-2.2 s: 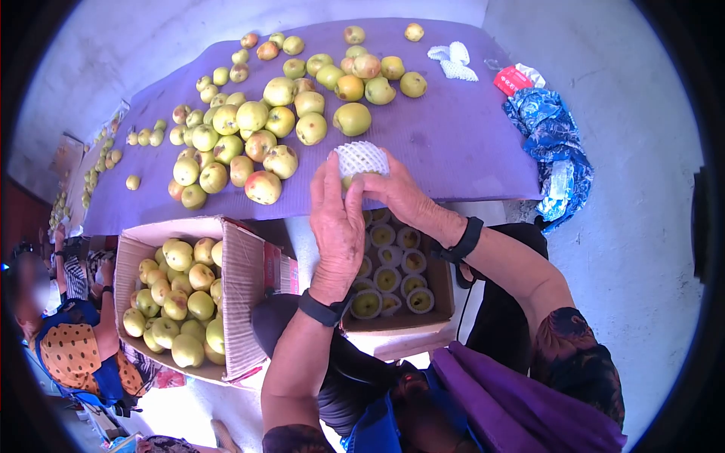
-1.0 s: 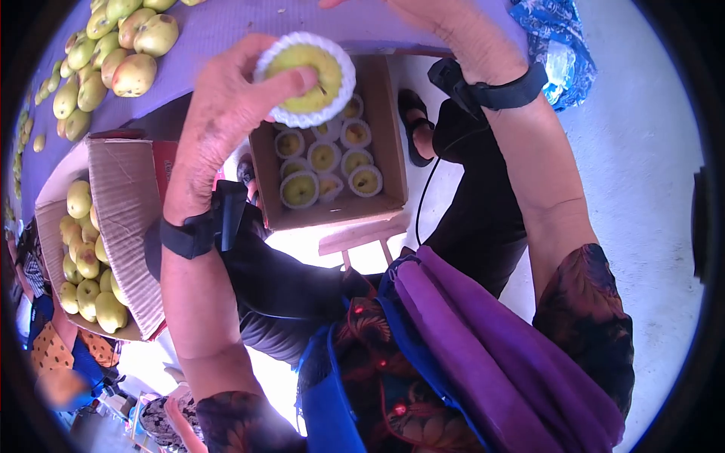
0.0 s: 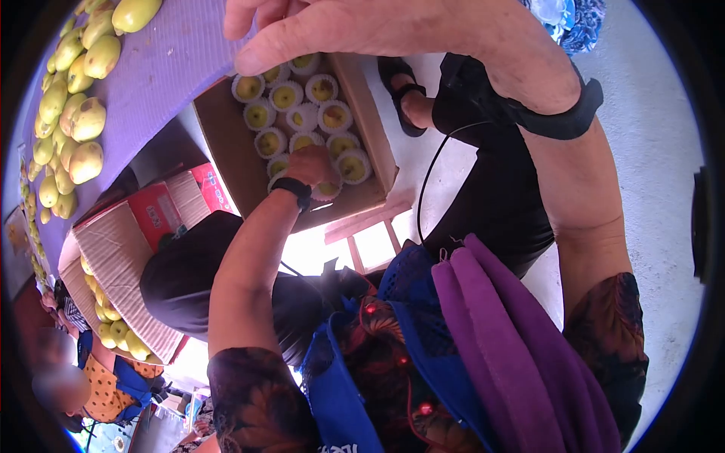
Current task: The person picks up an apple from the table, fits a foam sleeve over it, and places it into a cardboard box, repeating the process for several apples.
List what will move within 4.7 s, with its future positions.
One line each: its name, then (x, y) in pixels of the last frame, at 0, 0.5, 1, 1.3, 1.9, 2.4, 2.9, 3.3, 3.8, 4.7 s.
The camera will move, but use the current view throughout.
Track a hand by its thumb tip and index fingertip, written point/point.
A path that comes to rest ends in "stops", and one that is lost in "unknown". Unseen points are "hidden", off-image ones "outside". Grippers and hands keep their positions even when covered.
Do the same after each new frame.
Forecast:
left hand: (331, 183)/(320, 169) (337, 178)/(323, 165) (331, 178)/(316, 163) (330, 179)/(320, 155) (315, 178)/(307, 158) (276, 175)/(266, 176) (200, 152)/(223, 158) (151, 148)/(177, 125) (205, 169)/(217, 119) (210, 122)/(214, 95)
right hand: (267, 36)/(275, 20) (286, 63)/(313, 48) (291, 63)/(292, 43) (291, 78)/(315, 66) (276, 88)/(269, 68) (189, 81)/(180, 59) (175, 25)/(172, 5) unknown

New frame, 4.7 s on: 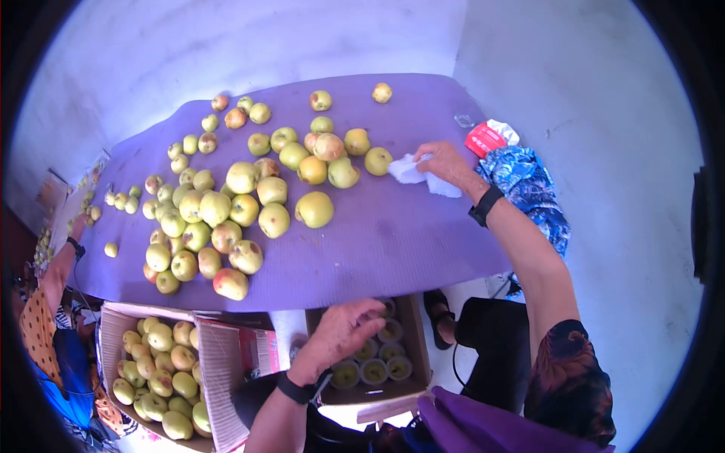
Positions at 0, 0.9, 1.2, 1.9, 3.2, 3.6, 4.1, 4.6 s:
large green apple: (314, 210) (314, 210) (314, 210) (314, 210) (311, 226) (314, 220) (286, 266) (296, 273)
white foam net sleeve: (406, 170) (301, 259) (317, 264) (314, 267) (285, 285) (279, 282) (283, 288) (277, 282)
white foam net sleeve: (444, 186) (395, 238) (415, 234) stops
white foam net sleeve: (428, 162) (383, 202) (432, 186) stops
left hand: (380, 323)/(381, 310) (289, 273)/(265, 244) (293, 271)/(291, 251) (304, 275)/(290, 264) (271, 280)/(258, 271) (268, 279)/(255, 275) (266, 269)/(257, 268) (261, 268)/(255, 263)
right hand: (420, 169)/(416, 161) (376, 217)/(363, 196) (396, 215)/(393, 180) (323, 253)/(320, 234) (308, 240)/(309, 206) (310, 243)/(314, 205) (289, 289)/(276, 252) (303, 304)/(287, 261)

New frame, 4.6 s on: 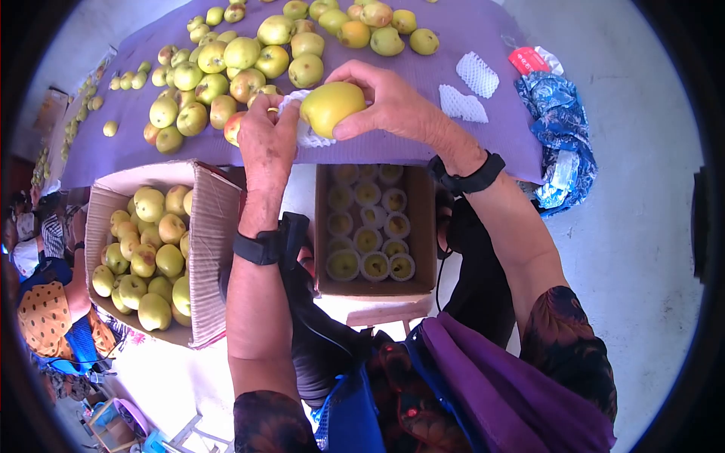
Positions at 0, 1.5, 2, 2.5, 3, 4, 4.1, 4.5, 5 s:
large green apple: (332, 109) (325, 99) (321, 95) (328, 96) (338, 102) (323, 102) (320, 99) (316, 102) (324, 107)
white foam net sleeve: (304, 122) (327, 103) (328, 99) (332, 99) (339, 102) (323, 102) (319, 99) (320, 102) (326, 107)
left hand: (288, 103)/(281, 102) (327, 96)/(300, 92) (317, 95)/(303, 85) (317, 96)/(305, 92) (299, 107)/(302, 108) (311, 97)/(299, 84) (306, 97)/(298, 84) (306, 96)/(283, 88) (318, 99)/(309, 92)
right hand: (338, 136)/(327, 90) (342, 115)/(339, 63) (356, 85)/(342, 76) (338, 101)/(338, 70) (347, 104)/(344, 69) (352, 92)/(339, 75) (354, 89)/(340, 75) (354, 98)/(344, 87) (338, 125)/(340, 58)

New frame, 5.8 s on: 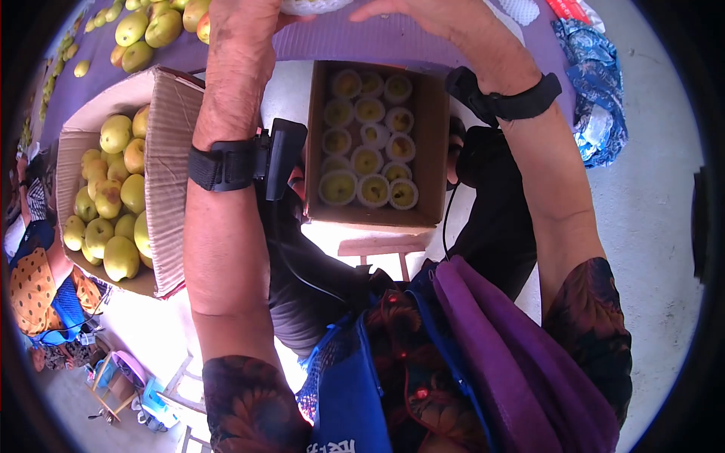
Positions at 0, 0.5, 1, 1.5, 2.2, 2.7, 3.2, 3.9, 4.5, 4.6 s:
large green apple: hidden hidden (344, 22) (360, 137) (343, 154) stops
white foam net sleeve: (315, 5) (319, 11) (337, 35) (355, 136) (342, 154) stops
right hand: outside outside (361, 1)/outside (378, 148)/(332, 109) (344, 158)/(337, 140) (338, 156)/(336, 138) (334, 156)/(337, 134) (336, 160)/(339, 133) stops

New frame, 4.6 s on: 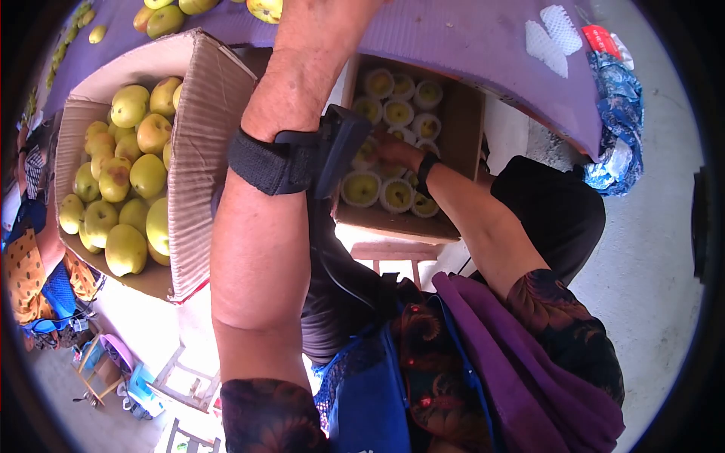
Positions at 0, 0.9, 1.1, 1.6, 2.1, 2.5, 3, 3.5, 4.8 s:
yellow apple with red blush: (265, 8) (265, 8) (265, 8) (265, 8) (265, 8) (265, 8) (265, 8) (277, 7) (468, 30)
white foam net sleeve: (546, 49) (546, 49) (542, 47) (487, 18) (465, 20) (459, 40) (462, 53) (458, 143) (421, 15)
left hand: outside (450, 1)/outside (456, 10)/(447, 7) outside (448, 15)/outside (447, 26)/outside (425, 35)/(432, 24) (459, 92)/(480, 76) (424, 17)/(409, 2)
right hand: (366, 159)/(369, 132) (542, 51)/(548, 25) (556, 65)/(562, 50) (533, 41)/(532, 19) (491, 32)/(470, 14) (485, 33)/(480, 16) (483, 34)/(476, 12) (299, 13)/(241, 2) (505, 64)/outside

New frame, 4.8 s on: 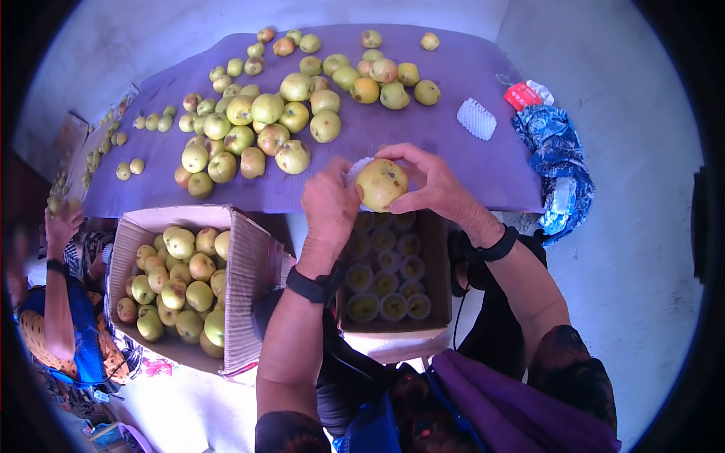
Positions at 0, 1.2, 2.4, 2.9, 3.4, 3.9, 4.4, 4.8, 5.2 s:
yellow apple with red blush: (381, 185) (376, 185) (381, 174) (386, 181) (384, 203) (371, 182) (368, 180) (379, 183) (378, 180)
white foam net sleeve: (360, 176) (364, 181) (389, 171) (393, 178) (392, 200) (380, 179) (379, 178) (390, 184) (385, 186)
left hand: (358, 182)/(347, 174) (383, 181)/(364, 174) (377, 171)/(360, 167) (356, 167)/(358, 173) (395, 200)/(377, 172) (365, 170)/(364, 157) (367, 170)/(359, 153) (383, 175)/(373, 156) (384, 171)/(375, 159)
right hand: (392, 207)/(380, 159) (387, 210)/(378, 163) (394, 183)/(396, 155) (398, 185)/(397, 152) (396, 209)/(385, 164) (405, 185)/(395, 169) (406, 185)/(396, 170) (397, 196)/(388, 164) (384, 194)/(386, 165)

